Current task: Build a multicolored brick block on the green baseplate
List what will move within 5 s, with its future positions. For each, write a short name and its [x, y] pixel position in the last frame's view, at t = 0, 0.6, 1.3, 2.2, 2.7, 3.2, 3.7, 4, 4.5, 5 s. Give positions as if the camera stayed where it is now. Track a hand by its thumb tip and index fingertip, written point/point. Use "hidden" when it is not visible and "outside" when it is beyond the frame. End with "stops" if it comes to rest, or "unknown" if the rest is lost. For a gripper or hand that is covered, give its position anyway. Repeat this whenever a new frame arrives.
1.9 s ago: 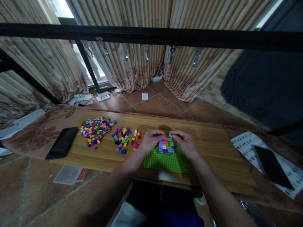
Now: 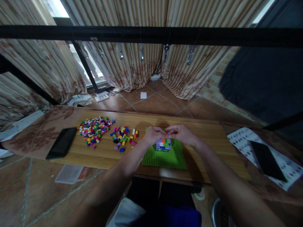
magenta brick: [134, 143] [134, 143] [134, 143] [133, 144] [145, 146] [163, 150] [168, 139] [166, 137] [166, 137] [168, 136]
left hand: [165, 138]/[167, 136] [157, 131]/[159, 131] [119, 160]/[121, 156] [122, 154]/[122, 151] [121, 153]/[121, 148] [163, 151]/[168, 151] [160, 138]/[163, 137] [158, 135]/[161, 134] [163, 136]/[163, 134] [163, 135]/[164, 135]
right hand: [167, 138]/[164, 132] [178, 135]/[176, 131] [140, 165]/[135, 162] [134, 145]/[134, 146] [136, 142]/[134, 143] [165, 148]/[163, 151] [171, 140]/[167, 139] [168, 139]/[165, 137] [168, 139]/[165, 137] [170, 137]/[169, 134]

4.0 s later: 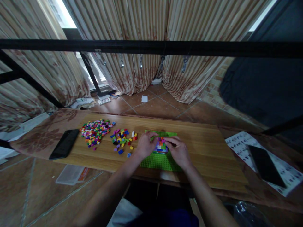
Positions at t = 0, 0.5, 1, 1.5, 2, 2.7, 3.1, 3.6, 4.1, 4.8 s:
left hand: [156, 138]/[159, 136] [161, 138]/[162, 137] [161, 138]/[162, 138] [164, 139]/[164, 139] [165, 140]/[165, 138] [165, 140]/[165, 138] [155, 134]/[156, 132] [126, 154]/[127, 153] [124, 155]/[127, 153] [121, 149]/[123, 146]
right hand: [166, 142]/[163, 139] [166, 141]/[163, 140] [168, 140]/[167, 137] [166, 138]/[166, 137] [167, 138]/[165, 138] [166, 138]/[164, 138] [174, 140]/[171, 140] [186, 146]/[185, 144] stops

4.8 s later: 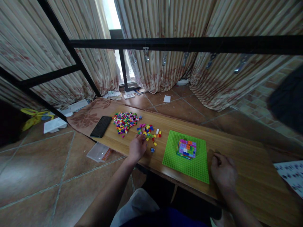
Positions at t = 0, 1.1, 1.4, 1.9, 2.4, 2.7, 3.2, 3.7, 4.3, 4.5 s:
small pink-purple brick: [124, 136] [123, 135] [141, 135] [187, 141] [191, 144] [190, 143] hidden hidden hidden hidden
left hand: [145, 141]/[147, 139] [124, 137]/[125, 137] [142, 136]/[144, 134] [185, 140]/[190, 142] [188, 145]/[191, 145] [188, 146]/[192, 146] [180, 137]/[183, 138] [137, 139]/[138, 139] [133, 139]/[135, 139] [137, 140]/[138, 139]

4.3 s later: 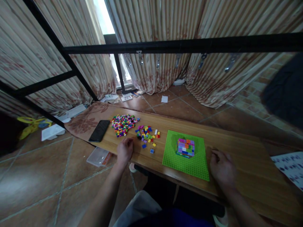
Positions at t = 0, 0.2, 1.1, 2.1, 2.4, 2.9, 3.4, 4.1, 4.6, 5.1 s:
small red brick: hidden hidden [125, 132] [187, 141] [188, 142] [187, 141] [187, 142] hidden hidden hidden
left hand: [132, 142]/[134, 141] [136, 142]/[137, 141] [125, 135]/[126, 135] [184, 142]/[188, 143] [186, 142]/[189, 144] [187, 142]/[189, 144] [186, 139]/[188, 142] [185, 140]/[187, 143] [167, 135]/[171, 136] [145, 151]/[147, 146]

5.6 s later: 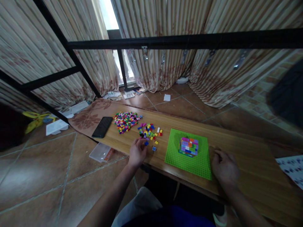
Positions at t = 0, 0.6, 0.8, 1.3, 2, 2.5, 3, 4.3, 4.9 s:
small yellow brick: hidden hidden hidden hidden hidden hidden [152, 125] [190, 149] [198, 164]
black brick: hidden hidden hidden hidden hidden hidden [150, 126] [189, 153] [193, 164]
left hand: [145, 147]/[148, 141] [146, 146]/[149, 143] [146, 145]/[149, 143] [146, 143]/[148, 141] [149, 135]/[150, 129] [148, 130]/[149, 129] [151, 127]/[152, 126] [188, 152]/[189, 147] [194, 168]/[197, 162]
right hand: [216, 155]/[215, 151] [216, 155]/[215, 151] [216, 154]/[215, 151] [216, 155]/[214, 151] [216, 155]/[215, 151] [216, 155]/[215, 151] [216, 155]/[214, 151] [197, 156]/[195, 145] [197, 168]/[195, 163]

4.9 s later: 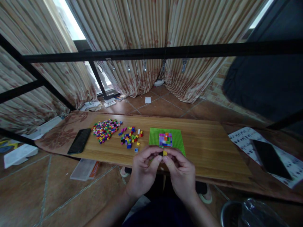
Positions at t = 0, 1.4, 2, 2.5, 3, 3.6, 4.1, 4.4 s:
small yellow brick: [165, 153] [171, 146] [168, 132] [163, 133] [163, 135] [164, 135] stops
black brick: [161, 154] [151, 148] [146, 152] [144, 148] [152, 137] [160, 134] stops
left hand: [162, 157]/[164, 152] [151, 150]/[150, 143] [146, 153]/[146, 148] [143, 149]/[146, 145] [154, 135]/[154, 137] [163, 135]/[164, 135] stops
right hand: [164, 156]/[163, 153] [170, 148]/[171, 141] [167, 134]/[167, 133] [163, 136]/[162, 135] [162, 137]/[162, 136] [165, 135]/[163, 135] stops

